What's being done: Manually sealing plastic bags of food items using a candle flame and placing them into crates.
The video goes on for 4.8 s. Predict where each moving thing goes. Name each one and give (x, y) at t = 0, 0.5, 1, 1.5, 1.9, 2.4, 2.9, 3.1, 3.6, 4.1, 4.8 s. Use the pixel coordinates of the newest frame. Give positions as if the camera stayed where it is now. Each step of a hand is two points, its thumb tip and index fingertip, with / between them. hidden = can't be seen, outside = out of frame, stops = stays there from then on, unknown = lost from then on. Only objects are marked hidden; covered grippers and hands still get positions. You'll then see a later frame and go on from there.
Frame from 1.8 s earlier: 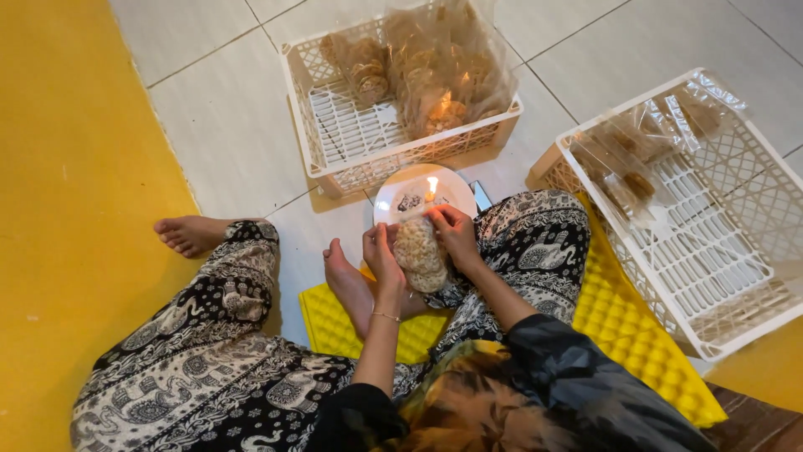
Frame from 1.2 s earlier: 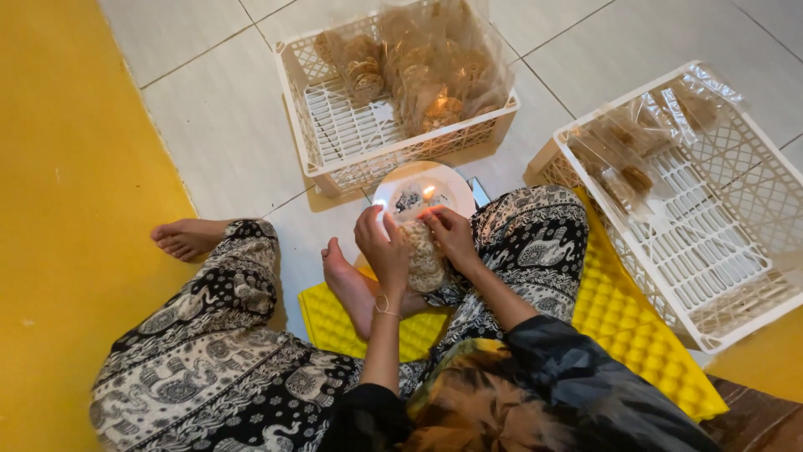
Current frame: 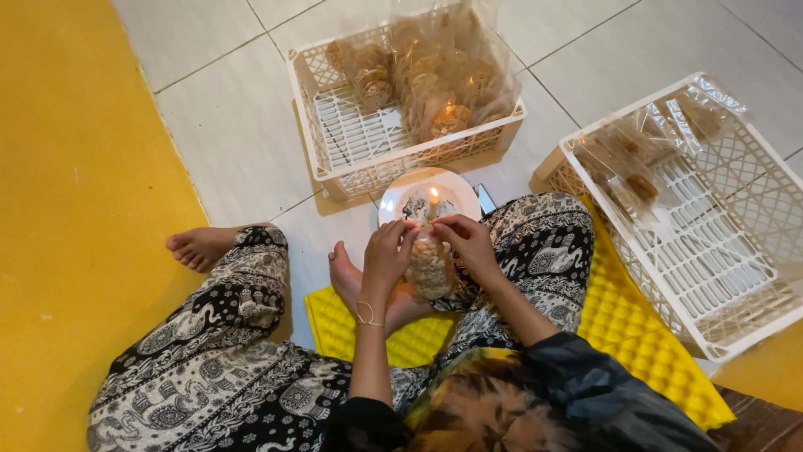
clear plastic bag of round crackers: (429, 262) (433, 258) (433, 252) (431, 250) (432, 249) (428, 251) (426, 250) stops
left hand: (420, 229)/(416, 231) (410, 226)/(409, 235) (394, 221)/(399, 224) (392, 222)/(393, 224) (393, 221)/(394, 224) (388, 221)/(391, 226) (385, 221)/(387, 226) (384, 222)/(386, 225) (383, 219)/(386, 222) stops
right hand: (435, 225)/(433, 221) (445, 217)/(444, 216) (448, 206)/(447, 206) (457, 201)/(448, 202) (445, 207)/(439, 210) (441, 204)/(436, 207) (436, 203)/(431, 205) (436, 202)/(431, 206) (436, 200)/(431, 206) stops

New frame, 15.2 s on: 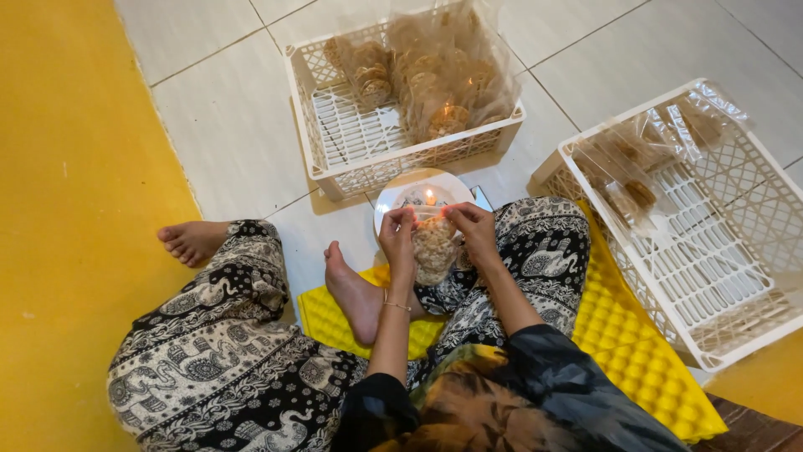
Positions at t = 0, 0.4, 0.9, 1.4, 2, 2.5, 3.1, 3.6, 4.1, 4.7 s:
clear plastic bag of round crackers: (434, 245) (432, 245) (428, 245) (427, 243) (427, 242) (428, 242) (429, 242) (432, 243) (434, 242) (449, 255)
left hand: (407, 206)/(405, 208) (404, 206)/(403, 210) (395, 208)/(395, 213) (394, 209)/(394, 211) (393, 209)/(394, 210) (394, 206)/(394, 209) (396, 207)/(395, 208) (399, 206)/(397, 209) (402, 206)/(402, 208) (416, 224)/(416, 225)
right hand: (440, 207)/(442, 209) (443, 206)/(443, 208) (452, 202)/(442, 211) (450, 201)/(439, 210) (451, 201)/(442, 209) (451, 199)/(441, 209) (454, 199)/(444, 211) (456, 199)/(445, 211) (460, 200)/(449, 211) (469, 210)/(462, 216)

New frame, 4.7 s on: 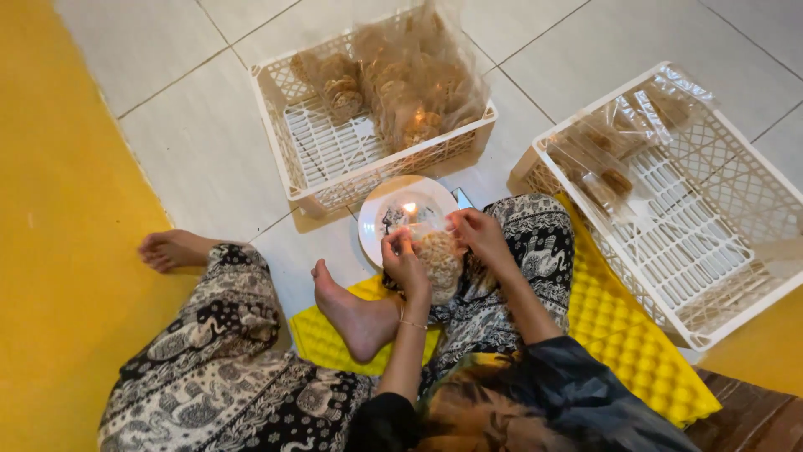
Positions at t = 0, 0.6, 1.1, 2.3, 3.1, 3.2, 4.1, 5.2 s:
clear plastic bag of round crackers: (438, 259) (516, 242) (562, 244) (555, 244) (549, 245) (549, 244) (557, 238) (534, 245)
left hand: (403, 231)/(403, 232) (510, 202)/(511, 208) (565, 210)/(563, 215) (563, 204)/(560, 204) (561, 211)/(557, 214) (564, 211)/(561, 211) (560, 193)/(563, 205) (508, 190)/(515, 193)
right hand: (452, 212)/(447, 219) (524, 222)/(525, 217) (580, 223)/(578, 217) (582, 234)/(589, 205) (572, 225)/(568, 215) (572, 223)/(567, 216) (567, 221)/(565, 214) (574, 228)/(561, 219)

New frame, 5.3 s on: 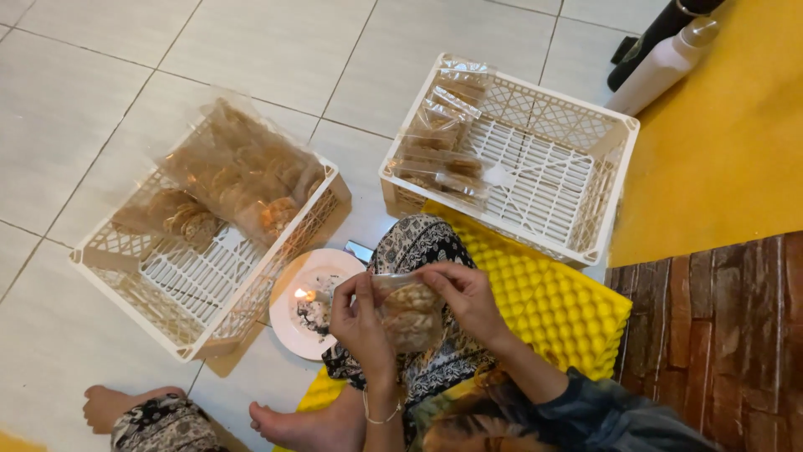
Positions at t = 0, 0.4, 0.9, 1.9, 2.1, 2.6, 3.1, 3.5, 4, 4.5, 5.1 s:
clear plastic bag of round crackers: (409, 311) (412, 328) (417, 336) (428, 323) (452, 303) (457, 292) (440, 294) (418, 304) (407, 327) (372, 360) (340, 346)
left hand: (363, 278)/(369, 278) (358, 300)/(364, 298) (376, 309)/(382, 310) (381, 294)/(393, 287) (415, 271)/(423, 268) (423, 260)/(429, 260) (408, 264)/(415, 261) (381, 284)/(389, 281) (368, 307)/(377, 305) (327, 354)/(342, 347) (294, 333)/(311, 328)
right hand: (427, 277)/(415, 275) (420, 285)/(406, 288) (425, 294)/(409, 297) (450, 268)/(426, 277) (480, 251)/(457, 256) (479, 247)/(463, 250) (447, 256)/(445, 251) (428, 255)/(418, 259) (410, 275)/(404, 286) (367, 311)/(369, 326) (340, 294)/(343, 311)

